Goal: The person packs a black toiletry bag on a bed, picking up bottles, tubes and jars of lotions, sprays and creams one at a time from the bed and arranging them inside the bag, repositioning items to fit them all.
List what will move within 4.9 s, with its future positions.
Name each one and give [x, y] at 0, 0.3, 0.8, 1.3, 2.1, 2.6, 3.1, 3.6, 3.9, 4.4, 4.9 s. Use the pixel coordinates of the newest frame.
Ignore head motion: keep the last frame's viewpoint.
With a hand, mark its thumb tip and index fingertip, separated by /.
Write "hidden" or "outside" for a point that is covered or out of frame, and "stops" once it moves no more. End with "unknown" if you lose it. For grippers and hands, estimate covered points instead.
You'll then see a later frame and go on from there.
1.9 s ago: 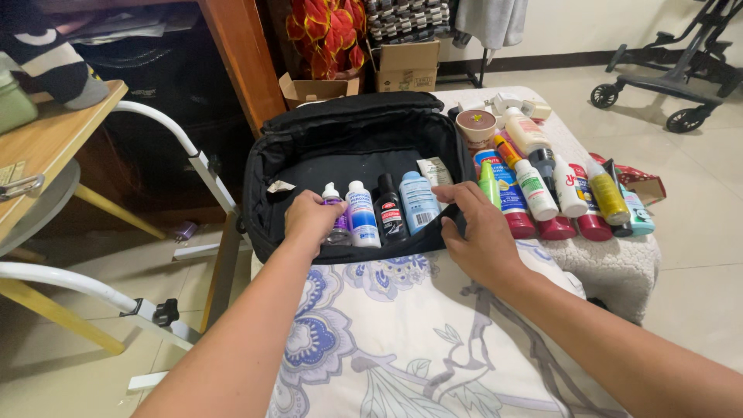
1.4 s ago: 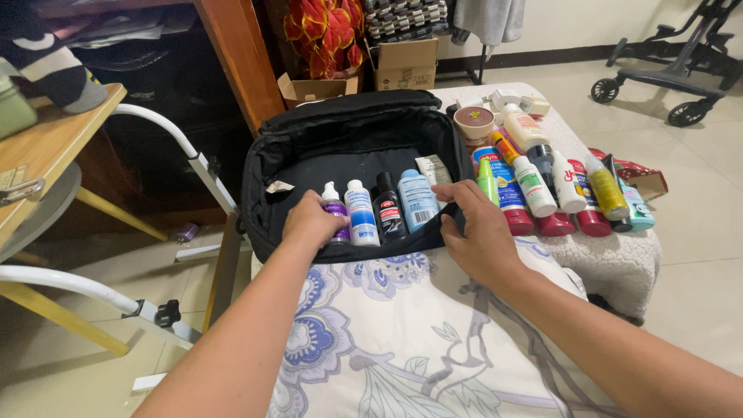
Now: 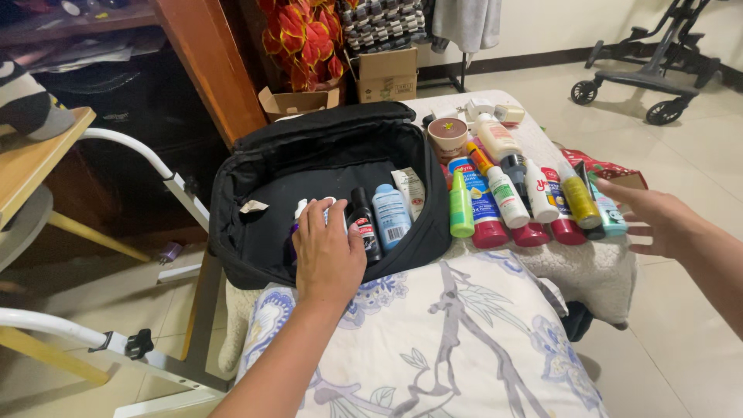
cream lotion bottle: [496, 138] [496, 138] [496, 138] [496, 138] [496, 138] [496, 138] [487, 132] [493, 111] [464, 110] [398, 198] [391, 216]
bunch of yellow bottle, dark tube and teal bottle: [585, 201] [585, 202] [591, 167] [553, 141] [523, 134] [521, 149] stops
left hand: [355, 229]/[343, 203] [354, 228]/[342, 202] [354, 228]/[342, 202] [357, 225]/[346, 199] [455, 195]/[445, 162] [451, 200]/[444, 174] [451, 207]/[444, 175] [446, 221]/[437, 192] [439, 222]/[432, 192] [415, 258]/[375, 196] [410, 261]/[372, 208]
right hand: [600, 186]/[620, 201] [568, 205]/[590, 191] [573, 192]/[585, 181] [537, 163]/[554, 158] [517, 133]/[530, 145] [573, 124]/[561, 148] [474, 142]/[511, 119] [484, 131]/[524, 103] [463, 137]/[486, 108] [398, 223]/[411, 189] [428, 213]/[413, 201]

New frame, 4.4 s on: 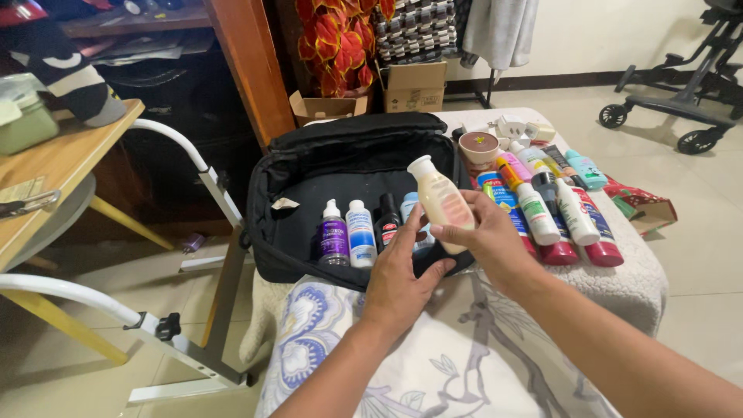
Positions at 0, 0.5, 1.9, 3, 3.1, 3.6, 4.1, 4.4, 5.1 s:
cream lotion bottle: [443, 204] [438, 220] [305, 237] stops
white spray bottle with red lettering: [576, 214] [576, 214] [576, 214] [576, 214] [576, 214] [578, 208] [590, 197] [499, 195] [439, 225]
left hand: [453, 264]/[417, 202] [446, 267]/[411, 213] [301, 226]/[310, 225] [409, 241]/[403, 210] [415, 249]/[414, 223] [421, 257]/[427, 240] [417, 251]/[421, 238] [426, 249]/[421, 230] [446, 276]/[419, 211]
right hand: [435, 229]/[448, 199] [466, 222]/[449, 210] [446, 236]/[430, 233] [477, 227]/[467, 223] [501, 224]/[493, 215] [576, 230]/[608, 215] [585, 203]/[616, 195] [496, 222]/[523, 216] [446, 253]/[452, 230]

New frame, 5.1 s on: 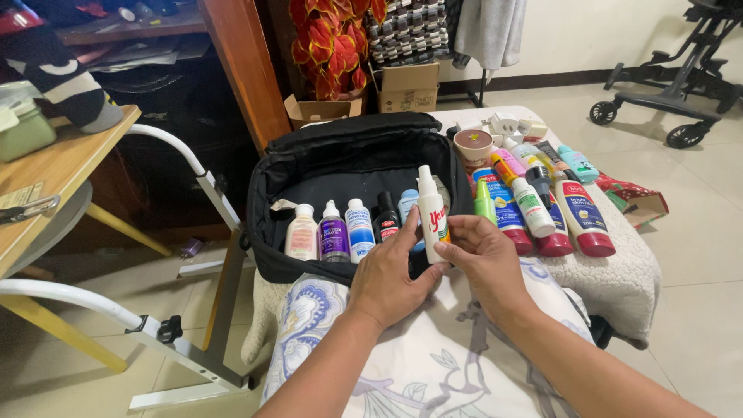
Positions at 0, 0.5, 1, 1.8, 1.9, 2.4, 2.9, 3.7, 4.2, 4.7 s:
white spray bottle with red lettering: [433, 217] [440, 219] [572, 196] [567, 204] stops
clear spray bottle with yellow-white label: [524, 153] [524, 153] [524, 153] [524, 153] [524, 153] [516, 149] [528, 152] [541, 119] [453, 144] [383, 197]
left hand: [441, 267]/[413, 204] [444, 271]/[420, 205] [443, 264]/[425, 209] [417, 232]/[402, 209] [402, 221]/[398, 208] [376, 208]/[387, 203] [376, 206]/[388, 202] [377, 209]/[386, 204] [383, 213]/[384, 203] [387, 217]/[390, 205]
right hand: [441, 245]/[447, 223] [444, 239]/[448, 221] [573, 201]/[588, 196] [557, 159]/[571, 163] [545, 159]/[562, 158] [528, 162]/[556, 165] [533, 148]/[553, 149] [551, 114]/[578, 113] [482, 152]/[480, 150] [403, 234]/[421, 208]

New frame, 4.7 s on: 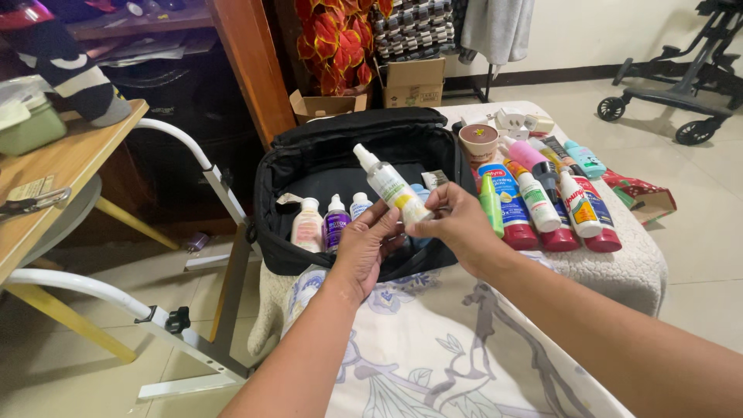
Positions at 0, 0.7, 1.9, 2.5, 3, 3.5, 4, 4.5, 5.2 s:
clear spray bottle with yellow-white label: [395, 190] [373, 192] [284, 200] [283, 220] stops
white bottle with green label: [539, 202] [539, 202] [539, 202] [539, 202] [537, 190] [529, 170] [410, 190] [409, 198] [348, 179]
left hand: [396, 212]/[399, 199] [392, 212]/[375, 204] [281, 242]/[279, 231] [330, 227]/[321, 213] [373, 228]/[361, 215] [369, 226]/[362, 215] [420, 248]/[387, 187] [416, 248]/[387, 184] [363, 207]/[345, 196]
right hand: [411, 229]/[429, 203] [424, 253]/[428, 236] [438, 248]/[439, 238] [441, 246]/[441, 236] [524, 209]/[560, 189] [521, 192]/[552, 176] [413, 207]/[430, 186] [407, 228]/[421, 204] [440, 233]/[436, 222]

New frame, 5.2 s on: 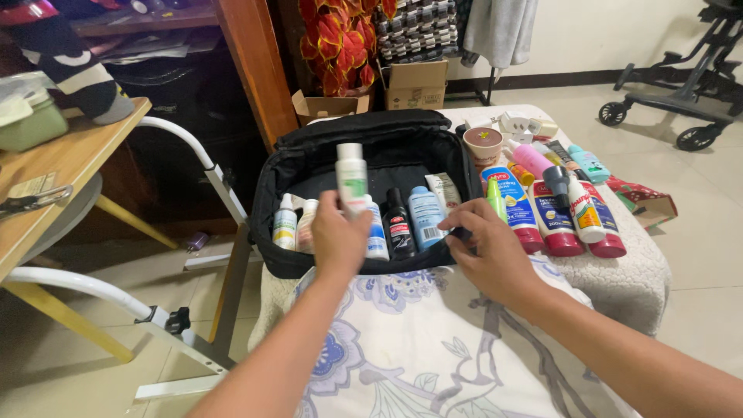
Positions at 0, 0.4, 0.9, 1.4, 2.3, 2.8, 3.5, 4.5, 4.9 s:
white spray bottle with red lettering: [584, 210] [584, 210] [584, 210] [584, 210] [584, 210] [584, 210] [594, 201] [439, 193] [417, 211]
white bottle with green label: [352, 183] [315, 175] [327, 184] [340, 181] [328, 174] [328, 188] stops
left hand: [366, 212]/[348, 200] [318, 192]/[307, 192] [336, 198]/[317, 195] [339, 200]/[328, 184] [354, 200]/[329, 172] [365, 184]/[338, 167] [399, 234]/[376, 201] [421, 222]/[422, 209] [414, 220]/[418, 219]
right hand: [445, 239]/[441, 228] [466, 240]/[462, 228] [468, 236]/[466, 225] [472, 236]/[468, 223] [470, 237]/[467, 225] [520, 212]/[525, 197] [578, 221]/[615, 212] [446, 228]/[464, 189] [416, 260]/[433, 212]

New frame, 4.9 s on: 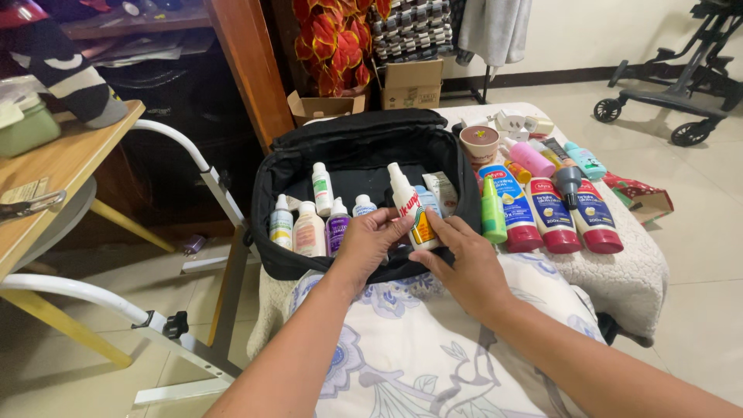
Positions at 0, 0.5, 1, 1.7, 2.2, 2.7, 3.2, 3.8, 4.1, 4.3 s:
white spray bottle with red lettering: [412, 209] [403, 214] [328, 200] [292, 198] [294, 201] [297, 204] [301, 209] stops
white bottle with green label: [322, 189] [322, 189] [322, 189] [322, 189] [329, 174] [323, 176] [326, 213] [321, 208] [321, 214] [321, 214]
left hand: [411, 218]/[415, 217] [411, 217]/[410, 220] [336, 204]/[319, 202] [292, 219]/[290, 209] [350, 197]/[340, 175] [334, 199]/[329, 181] [341, 253]/[335, 228] [332, 230]/[322, 196] [336, 232]/[317, 197] [344, 232]/[325, 200]
right hand: [413, 258]/[429, 210] [410, 263]/[415, 219] [411, 261]/[411, 241] [416, 257]/[414, 240] [417, 257]/[415, 240] [418, 257]/[415, 241] [419, 258]/[415, 241] [420, 268]/[409, 252] [449, 236]/[448, 219] [486, 226]/[496, 192]

